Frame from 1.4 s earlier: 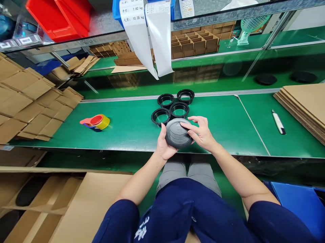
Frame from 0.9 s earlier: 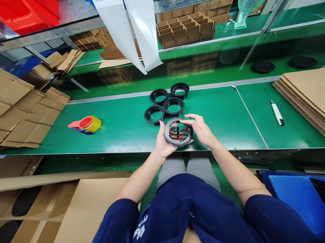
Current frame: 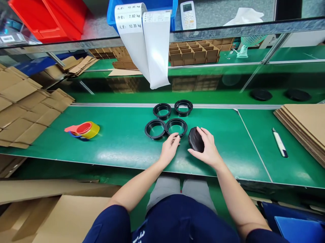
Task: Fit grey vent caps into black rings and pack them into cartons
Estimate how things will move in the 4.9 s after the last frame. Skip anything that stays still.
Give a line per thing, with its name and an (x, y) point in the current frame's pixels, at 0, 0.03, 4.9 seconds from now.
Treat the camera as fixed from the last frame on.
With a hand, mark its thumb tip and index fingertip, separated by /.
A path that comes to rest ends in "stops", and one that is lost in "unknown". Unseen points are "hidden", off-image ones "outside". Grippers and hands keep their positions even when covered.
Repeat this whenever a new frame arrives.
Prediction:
grey round vent cap: (261, 95) (261, 95) (176, 128)
left hand: (179, 136)/(179, 134) (179, 139)/(180, 136) (164, 129)/(170, 124)
right hand: (189, 149)/(196, 128) (188, 149)/(195, 128) (179, 137)/(178, 139)

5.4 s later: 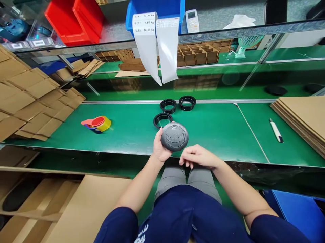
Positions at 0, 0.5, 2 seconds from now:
grey round vent cap: (175, 136) (181, 141) (186, 132)
black plastic ring: (163, 120) (163, 120) (180, 133)
left hand: (163, 126)/(172, 122) (172, 129)/(183, 128) (177, 131)/(174, 127)
right hand: (180, 152)/(179, 161) (190, 137)/(182, 137) (182, 142)/(187, 122)

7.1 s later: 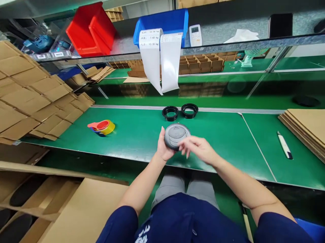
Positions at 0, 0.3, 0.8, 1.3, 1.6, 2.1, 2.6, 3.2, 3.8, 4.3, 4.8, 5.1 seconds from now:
grey round vent cap: (177, 136) (178, 145) (186, 146) (188, 134) (184, 125) (178, 128) (186, 135) (190, 137) (192, 138) (194, 138) (196, 135) (195, 132)
left hand: (163, 128)/(179, 127) (165, 131)/(182, 131) (174, 133)/(189, 137) (175, 126)/(190, 130) (171, 124)/(179, 122) (166, 125)/(176, 124) (172, 126)/(188, 126) (176, 128)/(193, 130) (179, 130)/(195, 134) (181, 130)/(197, 135) (183, 129)/(199, 134) (184, 125)/(198, 130)
right hand: (181, 145)/(176, 148) (188, 139)/(181, 136) (191, 141)/(184, 142) (201, 130)/(194, 133) (186, 138)/(187, 138) (179, 155)/(180, 159) (202, 138)/(197, 139) (203, 138)/(197, 137) (204, 136)/(195, 138) (205, 136)/(197, 140) (207, 136)/(199, 138) (207, 137)/(199, 133)

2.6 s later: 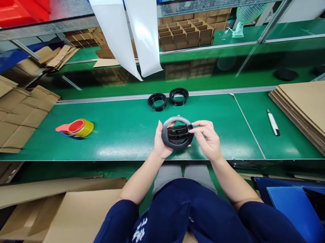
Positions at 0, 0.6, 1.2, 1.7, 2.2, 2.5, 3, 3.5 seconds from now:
grey round vent cap: (177, 133) (180, 134) (183, 136) (185, 134) (186, 131) (185, 128) (177, 124) (176, 94)
left hand: (161, 120)/(179, 116) (165, 121)/(185, 120) (169, 122)/(187, 124) (172, 121)/(190, 124) (174, 119)/(192, 123) (175, 114)/(190, 119) (170, 113)/(181, 115) (162, 111)/(174, 112)
right hand: (197, 131)/(190, 133) (197, 130)/(190, 130) (198, 127)/(188, 129) (199, 126)/(190, 131) (201, 125)/(192, 128) (201, 127)/(191, 122) (174, 139)/(174, 113) (171, 105)/(176, 87)

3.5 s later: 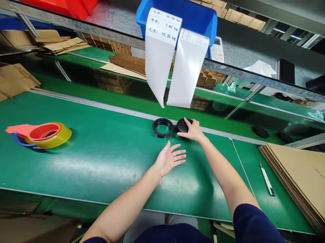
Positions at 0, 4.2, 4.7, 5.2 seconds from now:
left hand: (170, 142)/(181, 145) (228, 199)/(235, 189) (229, 202)/(235, 191) (230, 216)/(234, 206)

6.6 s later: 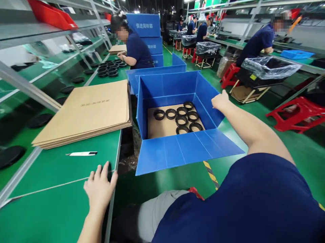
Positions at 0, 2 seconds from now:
bunch of black plastic rings: (188, 122) (4, 186)
large blue plastic box with flaps: (178, 118) (143, 148)
left hand: (114, 170)/(106, 163) (131, 194)/(125, 184)
right hand: (208, 105)/(214, 106) (66, 159)/(44, 155)

